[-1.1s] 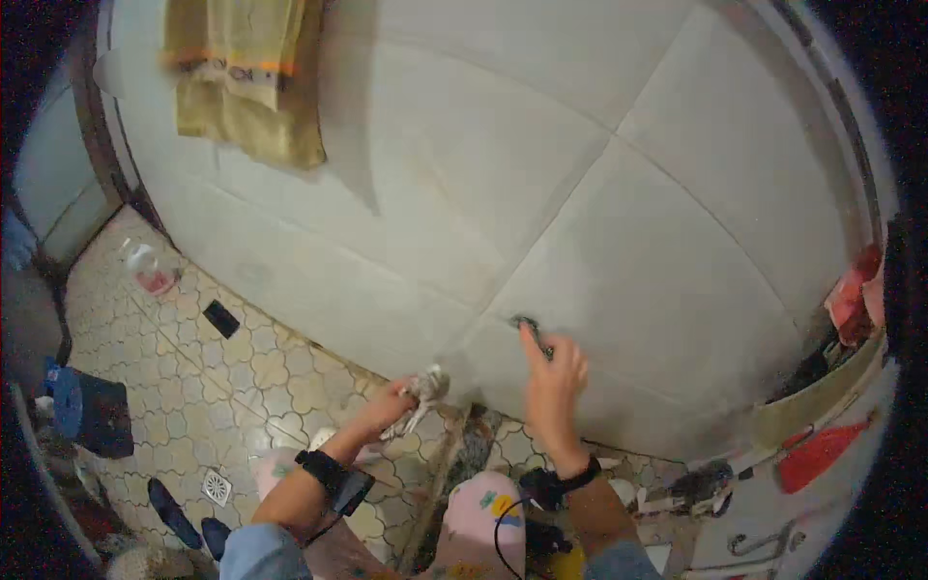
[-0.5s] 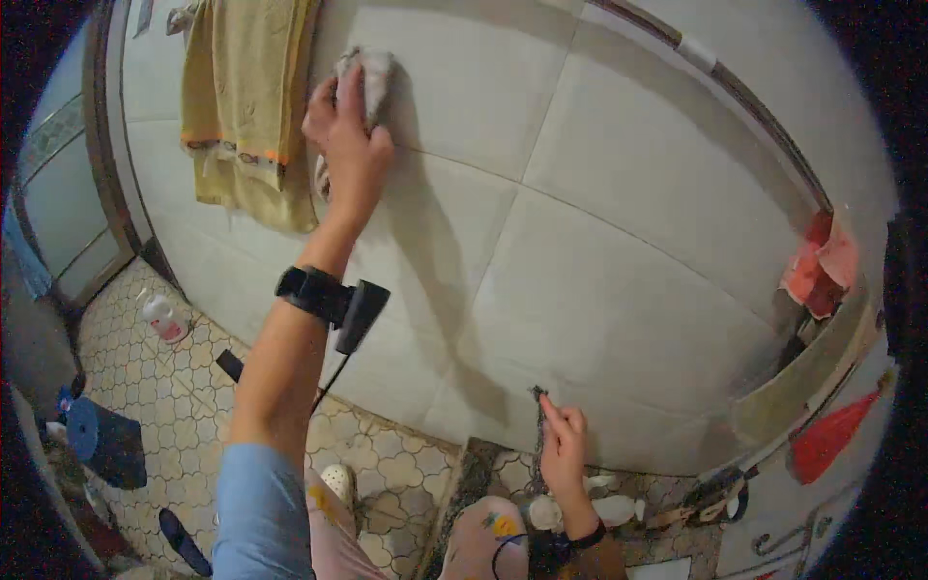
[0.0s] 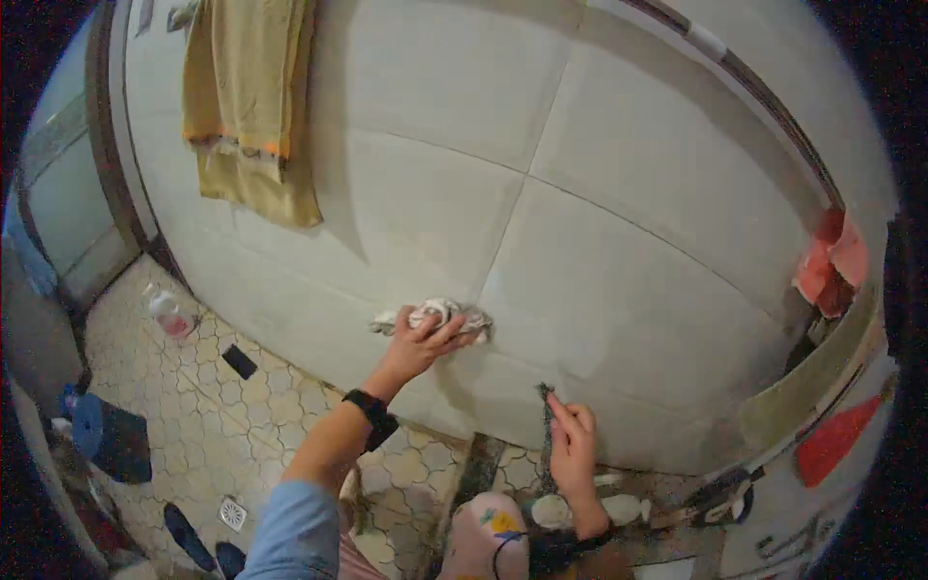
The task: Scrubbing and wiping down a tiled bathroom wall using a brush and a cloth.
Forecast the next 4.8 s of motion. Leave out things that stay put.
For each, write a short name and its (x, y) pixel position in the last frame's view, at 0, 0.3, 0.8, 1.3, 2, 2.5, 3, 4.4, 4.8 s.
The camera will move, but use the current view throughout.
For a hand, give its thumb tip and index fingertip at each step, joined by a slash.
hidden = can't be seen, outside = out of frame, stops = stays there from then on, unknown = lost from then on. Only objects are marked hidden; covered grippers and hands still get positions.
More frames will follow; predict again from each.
crumpled white cloth: (435, 320) (378, 249) (607, 75) (779, 264) (642, 393) (691, 364) (627, 264) (684, 197) (611, 354)
small dark scrubbing brush: (548, 410) (562, 417) (603, 454) (585, 522) (515, 535) (548, 543) (523, 526) (530, 530) (533, 534)
left hand: (438, 338)/(469, 333) (385, 265)/(381, 236) (597, 112)/(651, 61) (770, 303)/(804, 291) (626, 412)/(650, 418) (676, 400)/(692, 401) (599, 279)/(642, 288) (676, 245)/(714, 249) (614, 390)/(646, 389)
right hand: (555, 424)/(553, 398) (569, 430)/(569, 407) (604, 469)/(614, 446) (576, 543)/(592, 519) (512, 556)/(518, 531) (540, 564)/(552, 543) (520, 544)/(528, 524) (524, 546)/(531, 523) (530, 553)/(536, 531)

